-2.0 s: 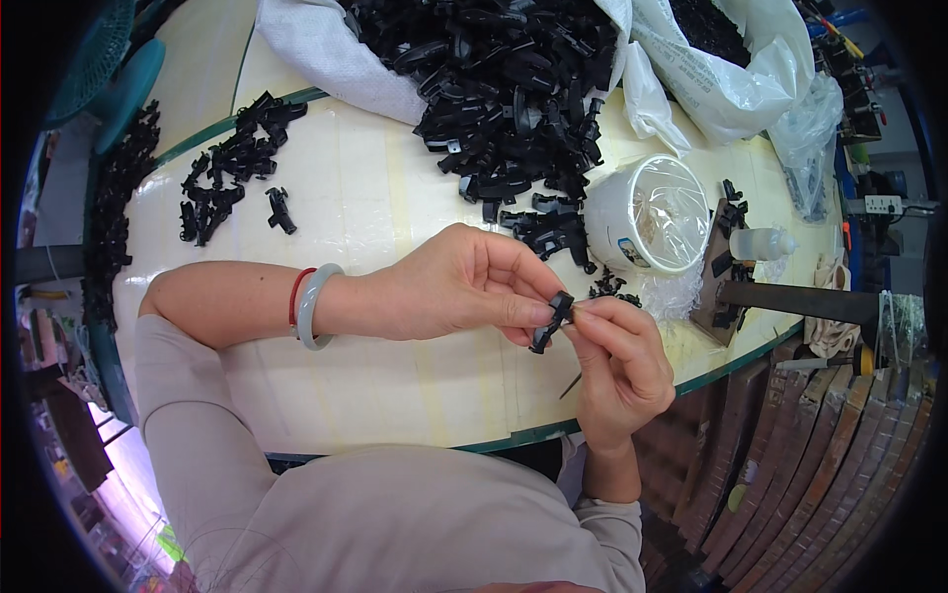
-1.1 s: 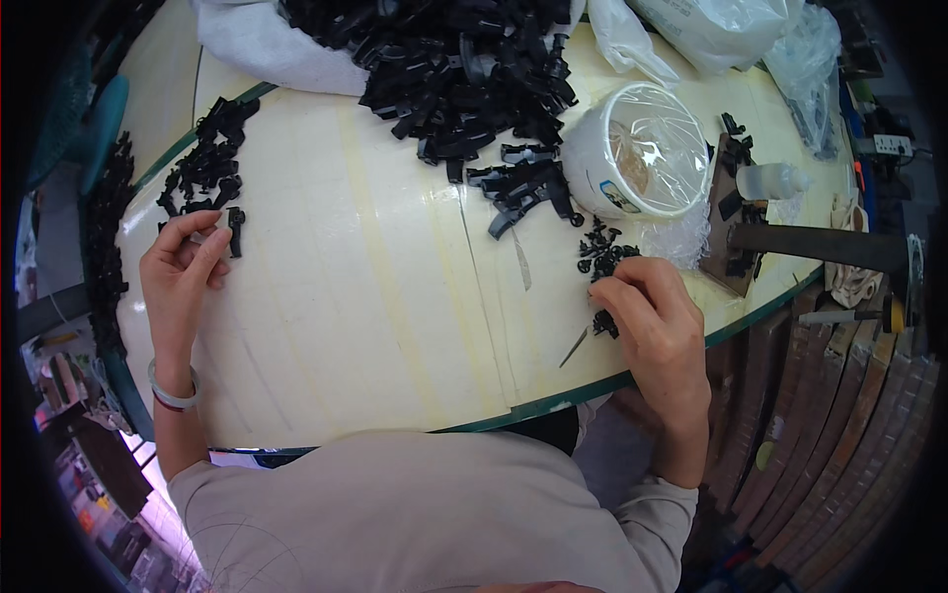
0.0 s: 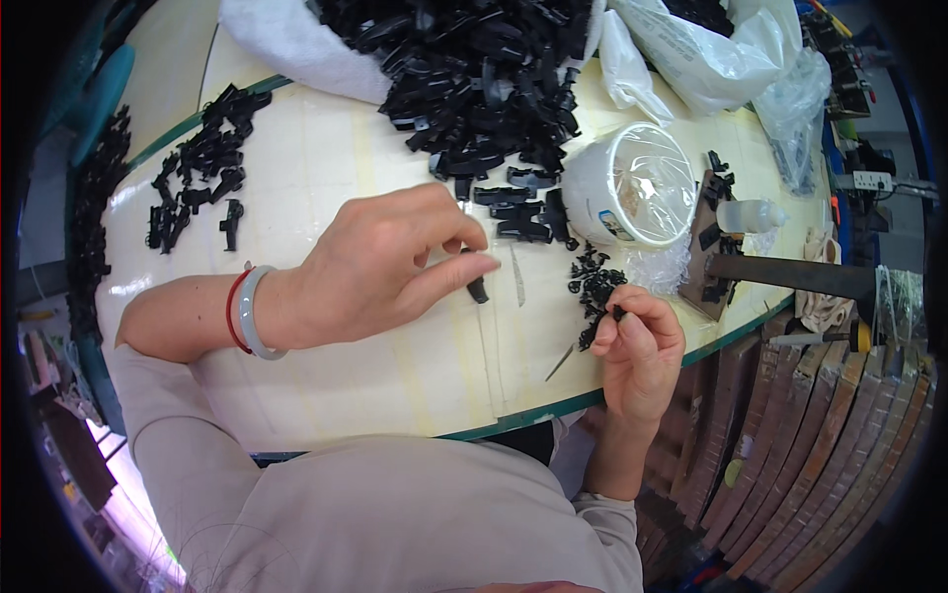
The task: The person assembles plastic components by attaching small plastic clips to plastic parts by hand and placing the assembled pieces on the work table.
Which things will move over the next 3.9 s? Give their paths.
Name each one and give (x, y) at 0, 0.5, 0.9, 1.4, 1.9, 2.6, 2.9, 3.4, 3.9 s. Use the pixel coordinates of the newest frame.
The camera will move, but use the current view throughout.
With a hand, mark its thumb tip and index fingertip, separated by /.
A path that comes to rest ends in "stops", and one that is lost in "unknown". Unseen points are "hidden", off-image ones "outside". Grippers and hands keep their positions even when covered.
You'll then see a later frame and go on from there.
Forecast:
black plastic part: (474, 282) (471, 286) (474, 301) (482, 305) (511, 304) (513, 300) (513, 298) (421, 273) (258, 218)
small black plastic clip: (618, 313) (628, 312) (677, 292) (649, 183) (635, 266) (536, 284) (532, 284) hidden hidden
left hand: (475, 274)/(470, 250) (463, 303)/(466, 270) (469, 313)/(479, 302) (468, 317)/(494, 283) (500, 306)/(526, 288) unknown
right hand: (626, 324)/(623, 304) (637, 324)/(638, 296) (677, 304)/(688, 279) (666, 203)/(666, 178) (632, 284)/(640, 255) (536, 298)/(544, 272) (534, 299)/(541, 275) (604, 302)/(628, 272) (620, 273)/(624, 259)

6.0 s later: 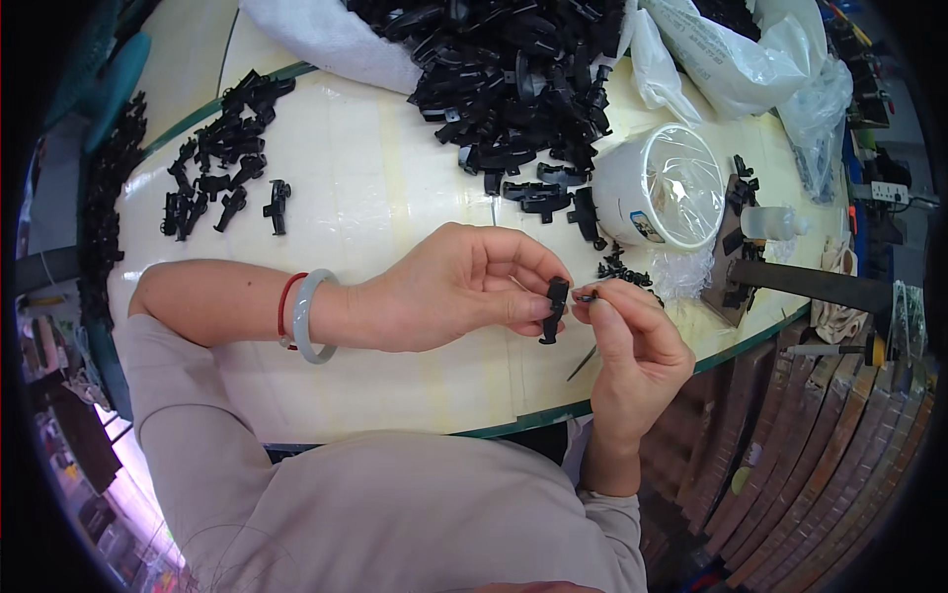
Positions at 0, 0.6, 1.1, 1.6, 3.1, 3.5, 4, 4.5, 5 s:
black plastic part: (554, 310) (552, 310) (550, 311) (550, 311) hidden (271, 221) stops
black plastic part: (545, 203) (545, 203) (545, 203) (545, 203) (545, 203) (551, 217) (528, 332) (522, 324) (549, 303)
small black plastic clip: (588, 298) (566, 301) (561, 299) (560, 304) hidden hidden hidden hidden hidden
small black plastic clip: hidden hidden hidden hidden (603, 343) (621, 327) (628, 328) (689, 203) (689, 246)
left hand: (542, 307)/(564, 286) (536, 308)/(553, 287) (532, 311)/(546, 293) (528, 310)/(541, 292) (353, 218)/(356, 174) (510, 229)/(536, 206) (506, 328)/(523, 320) (513, 329)/(539, 319) (536, 306)/(555, 290)
right hand: (593, 312)/(598, 291) (574, 316)/(577, 298) (562, 315)/(574, 302) (559, 318)/(579, 299) (620, 339)/(622, 327) (630, 339)/(625, 311) (631, 341)/(636, 313) (701, 220)/(712, 201) (690, 262)/(703, 236)

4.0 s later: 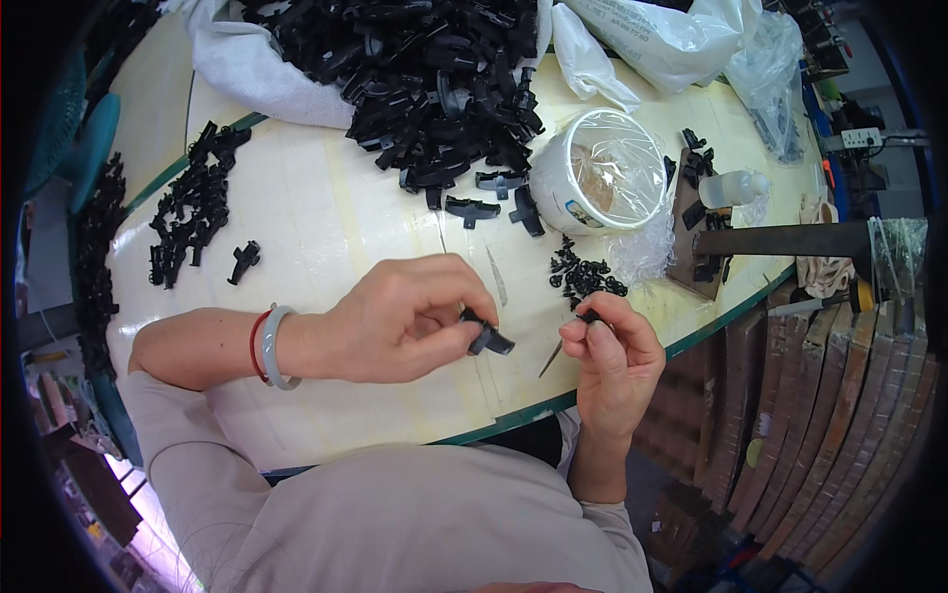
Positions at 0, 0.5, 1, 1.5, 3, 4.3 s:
black plastic part: (486, 334) (481, 327) (502, 302) (506, 298) (253, 255) (253, 255)
black plastic part: (471, 211) (471, 211) (471, 211) (471, 211) (471, 211) (469, 321)
small black plastic clip: (590, 316) (626, 182) (632, 224) (531, 283) hidden hidden
left hand: (467, 333)/(482, 323) (474, 333)/(498, 320) (489, 307)/(508, 290) (489, 292)/(508, 283) (233, 265)/(228, 241) (460, 333)/(483, 303)
right hand: (595, 329)/(595, 300) (643, 196)/(648, 175) (636, 240)/(643, 211) (534, 299)/(541, 273) (567, 255)/(580, 246) (583, 298)/(586, 275)

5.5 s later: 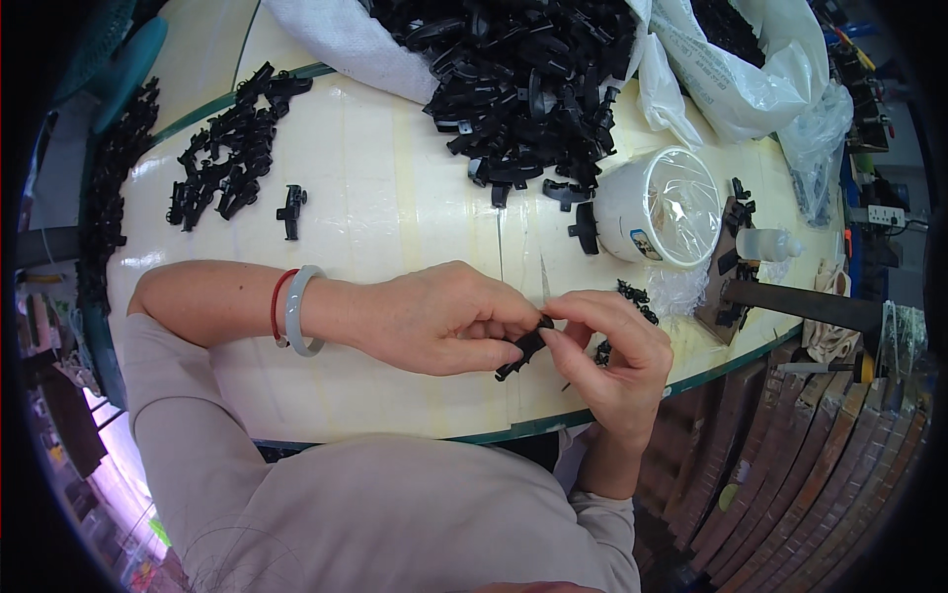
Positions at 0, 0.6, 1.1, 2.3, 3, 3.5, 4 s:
black plastic part: (523, 350) (531, 345) (531, 338) (551, 312) (545, 313) (536, 320) (294, 219)
small black plastic clip: (547, 322) (575, 323) (691, 213) (591, 303) (561, 298) (552, 310) hidden
left hand: (511, 356)/(511, 348) (526, 348)/(558, 336) (522, 337)/(550, 322) (536, 308)/(558, 292) (531, 308)/(550, 298) (523, 315)/(548, 300) (273, 230)/(278, 193)
right hand: (555, 335)/(556, 314) (573, 338)/(584, 312) (703, 228)/(708, 206) (588, 320)/(606, 298) (567, 315)/(579, 299) (554, 331)/(570, 305) (602, 319)/(614, 296)

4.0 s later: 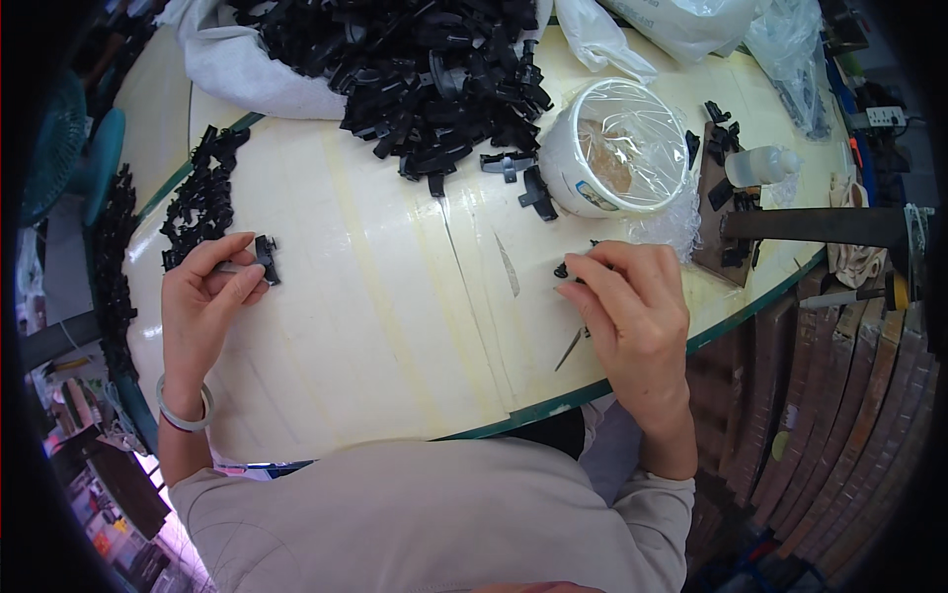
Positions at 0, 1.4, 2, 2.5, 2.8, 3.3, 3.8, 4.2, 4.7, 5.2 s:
black plastic part: (507, 166) (488, 333) (488, 314) (499, 320) (475, 310) (476, 314) (468, 313) (486, 306) (499, 306) (508, 290)
small black plastic clip: (563, 271) (543, 312) (512, 308) (521, 297) (535, 311) (518, 310) (597, 234) (659, 169) (620, 220) (579, 271)
left hand: (252, 273)/(250, 239) (487, 353)/(504, 331) (495, 337)/(517, 311) (495, 316)/(530, 294) (504, 312)/(509, 315) (502, 317)/(505, 319) (496, 326)/(498, 325) (495, 333)/(519, 301) (494, 321)/(533, 280) (490, 284)/(523, 265)
right hand: (583, 288)/(586, 262) (553, 317)/(544, 302) (527, 320)/(520, 301) (537, 303)/(535, 291) (545, 313)/(552, 290) (522, 325)/(528, 300) (525, 340)/(522, 314) (676, 188)/(678, 164) (670, 181)/(647, 141) (578, 290)/(585, 264)

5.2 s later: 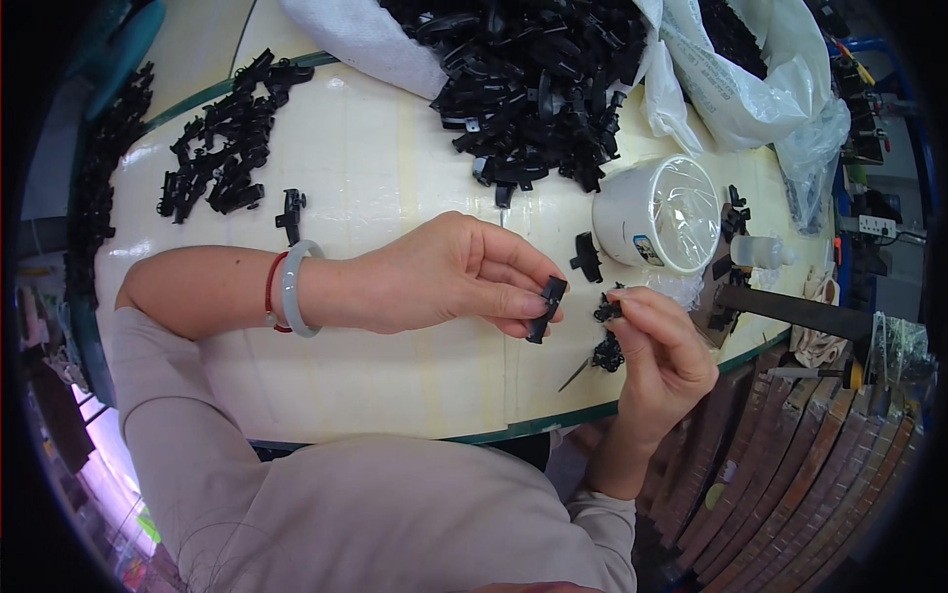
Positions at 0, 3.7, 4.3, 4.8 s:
black plastic part: (545, 308) (317, 231) stops
black plastic part: (587, 256) (524, 373) (514, 349) (519, 335)
small black plastic clip: hidden (557, 355) (699, 241) (682, 214)
left hand: (537, 300)/(560, 288) (547, 359)/(542, 358) (510, 370)/(524, 351) (512, 347)/(535, 322)
right hand: (605, 321)/(623, 301) (556, 357)/(564, 344) (698, 262)/(712, 246) (694, 233)/(696, 217)

